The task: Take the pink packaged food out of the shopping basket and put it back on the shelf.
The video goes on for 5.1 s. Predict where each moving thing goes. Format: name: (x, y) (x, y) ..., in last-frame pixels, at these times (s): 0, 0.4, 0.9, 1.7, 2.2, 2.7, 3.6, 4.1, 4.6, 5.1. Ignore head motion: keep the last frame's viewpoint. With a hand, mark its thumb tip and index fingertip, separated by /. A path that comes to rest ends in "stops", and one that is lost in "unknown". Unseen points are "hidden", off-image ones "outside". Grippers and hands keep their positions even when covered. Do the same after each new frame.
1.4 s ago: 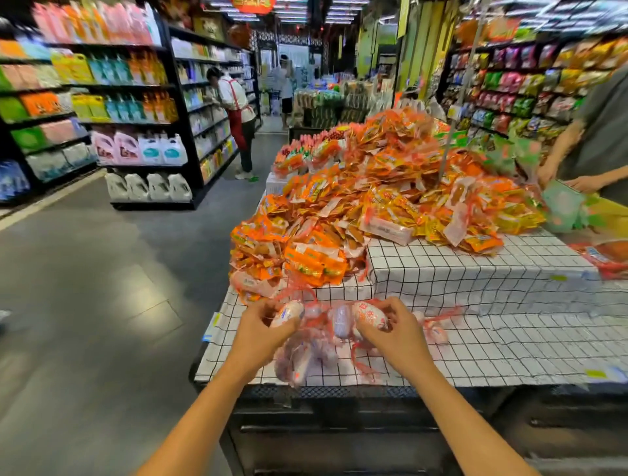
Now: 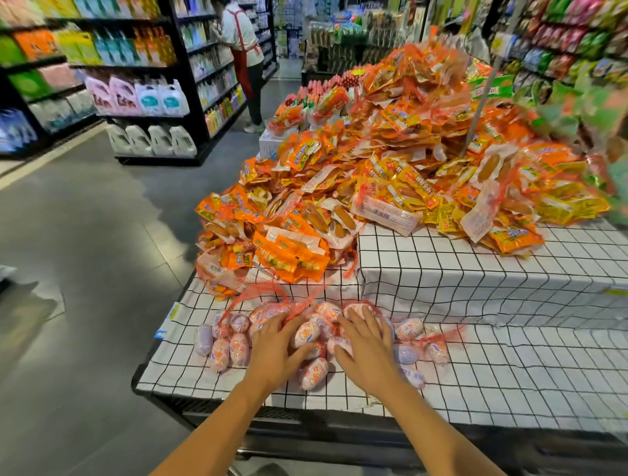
pink snacks in red net bag: (306, 350) (310, 358) (293, 363) stops
pink snacks in red net bag: outside outside outside outside outside outside outside outside outside (314, 373)
left hand: (313, 342)/(307, 314) (307, 352)/(302, 321) (223, 367)/(220, 340) outside outside outside outside outside outside (222, 418)/(226, 394)
right hand: (337, 341)/(340, 311) (331, 346)/(331, 315) (275, 342)/(268, 320) outside outside outside outside outside outside (300, 395)/(306, 367)

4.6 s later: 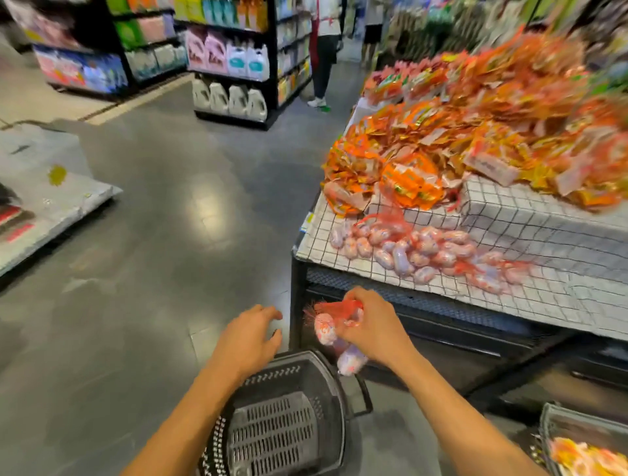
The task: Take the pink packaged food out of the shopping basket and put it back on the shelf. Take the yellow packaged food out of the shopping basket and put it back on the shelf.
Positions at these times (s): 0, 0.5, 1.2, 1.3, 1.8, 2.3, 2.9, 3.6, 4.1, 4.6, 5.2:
pink snacks in red net bag: (339, 332) (457, 247) (433, 242) (433, 243) (426, 244) (430, 244) (455, 247) stops
left hand: (281, 329)/(282, 315) (411, 246)/(406, 238) (417, 227)/(413, 222) (417, 229)/(411, 224) (411, 236)/(405, 231) (412, 234)/(406, 227) (469, 265)/(466, 260) outside outside outside outside
right hand: (339, 328)/(342, 308) (462, 240)/(468, 225) (440, 226)/(439, 201) (435, 225)/(439, 199) (428, 223)/(432, 208) (438, 222)/(440, 210) (528, 275)/(528, 266) outside outside outside outside

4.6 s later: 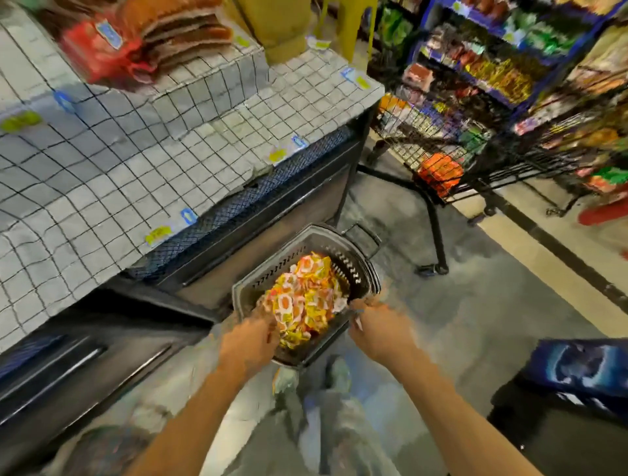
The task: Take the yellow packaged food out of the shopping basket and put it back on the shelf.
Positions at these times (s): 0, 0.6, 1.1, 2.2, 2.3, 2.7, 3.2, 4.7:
net bag of yellow snack packets: hidden (282, 298) (284, 304) (277, 271) (271, 264) (195, 265) outside outside
net bag of yellow snack packets: hidden (317, 293) (315, 303) (319, 252) (313, 239) (254, 199) (59, 195) outside
left hand: (277, 326)/(273, 326) (290, 325)/(283, 318) (297, 305)/(274, 293) (269, 268)/(258, 267) (264, 260)/(250, 259) (182, 232)/(148, 227) outside outside
right hand: (349, 314)/(350, 295) (324, 311)/(327, 301) (306, 310)/(314, 288) (317, 240)/(318, 238) (314, 224)/(313, 222) (249, 156)/(252, 158) outside/(12, 134) outside

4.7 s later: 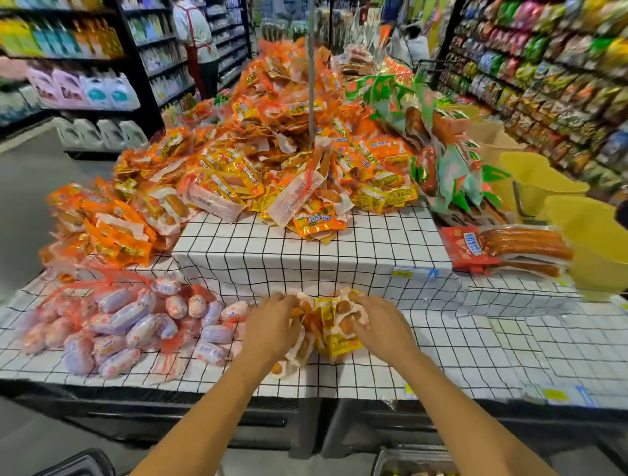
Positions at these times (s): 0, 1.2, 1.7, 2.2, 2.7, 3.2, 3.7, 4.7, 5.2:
net bag of yellow snack packets: hidden hidden outside outside outside outside outside (422, 336) (401, 328)
net bag of yellow snack packets: hidden hidden outside outside outside outside outside (485, 335) (435, 335)
left hand: (296, 316)/(297, 302) outside outside outside outside outside outside (453, 329)/(452, 318) (428, 323)/(403, 291)
right hand: (351, 320)/(353, 298) outside outside outside outside outside outside (524, 321)/(537, 332) (452, 322)/(453, 307)

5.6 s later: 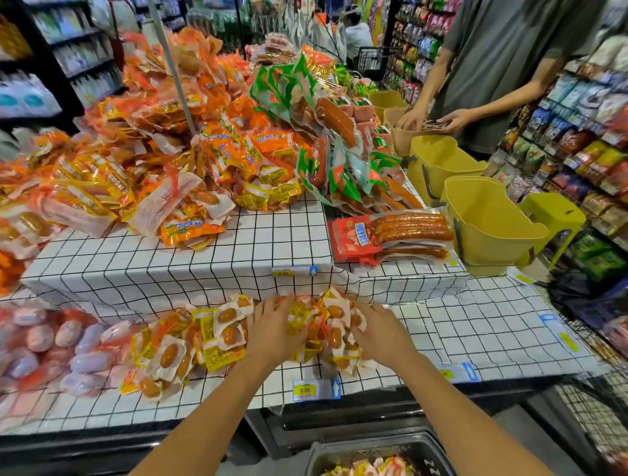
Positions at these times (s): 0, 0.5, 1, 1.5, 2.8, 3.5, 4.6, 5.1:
net bag of yellow snack packets: (300, 328) (286, 326) stops
net bag of yellow snack packets: hidden hidden hidden hidden outside outside (430, 325) (420, 329)
net bag of yellow snack packets: hidden hidden hidden hidden outside (522, 451) (470, 317) (457, 320)
left hand: (308, 327)/(294, 293) (349, 399)/(342, 380) outside outside outside outside/(432, 429) (445, 310)/(428, 292) (433, 331)/(411, 303)
right hand: (351, 325)/(352, 301) (427, 387)/(417, 367) outside outside outside (545, 452)/(557, 446) (478, 305)/(481, 290) (450, 328)/(444, 294)

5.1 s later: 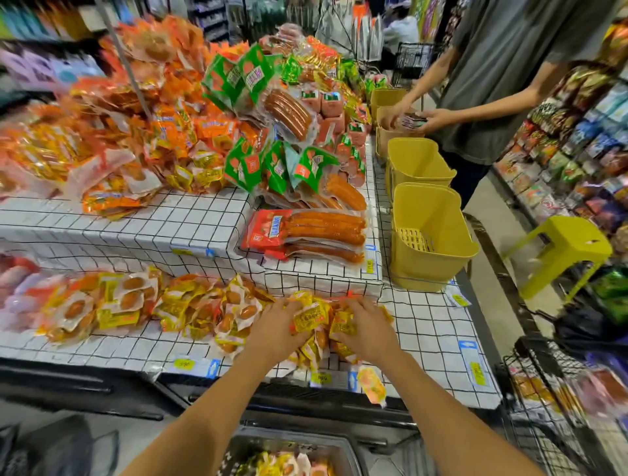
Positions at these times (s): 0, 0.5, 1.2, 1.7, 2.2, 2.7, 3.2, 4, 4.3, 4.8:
net bag of yellow snack packets: hidden hidden hidden outside outside outside outside (127, 472) (85, 418) (18, 303)
net bag of yellow snack packets: hidden hidden hidden outside outside outside outside outside (194, 425) (102, 311)
left hand: (310, 332)/(302, 301) (271, 371)/(275, 341) outside outside outside/(266, 468) outside outside (106, 437)/(99, 445) (36, 382)/(25, 390) outside
right hand: (332, 333)/(342, 299) (334, 385)/(345, 358) outside outside outside outside outside (266, 471)/outside (203, 388)/(210, 408) (102, 270)/(113, 279)

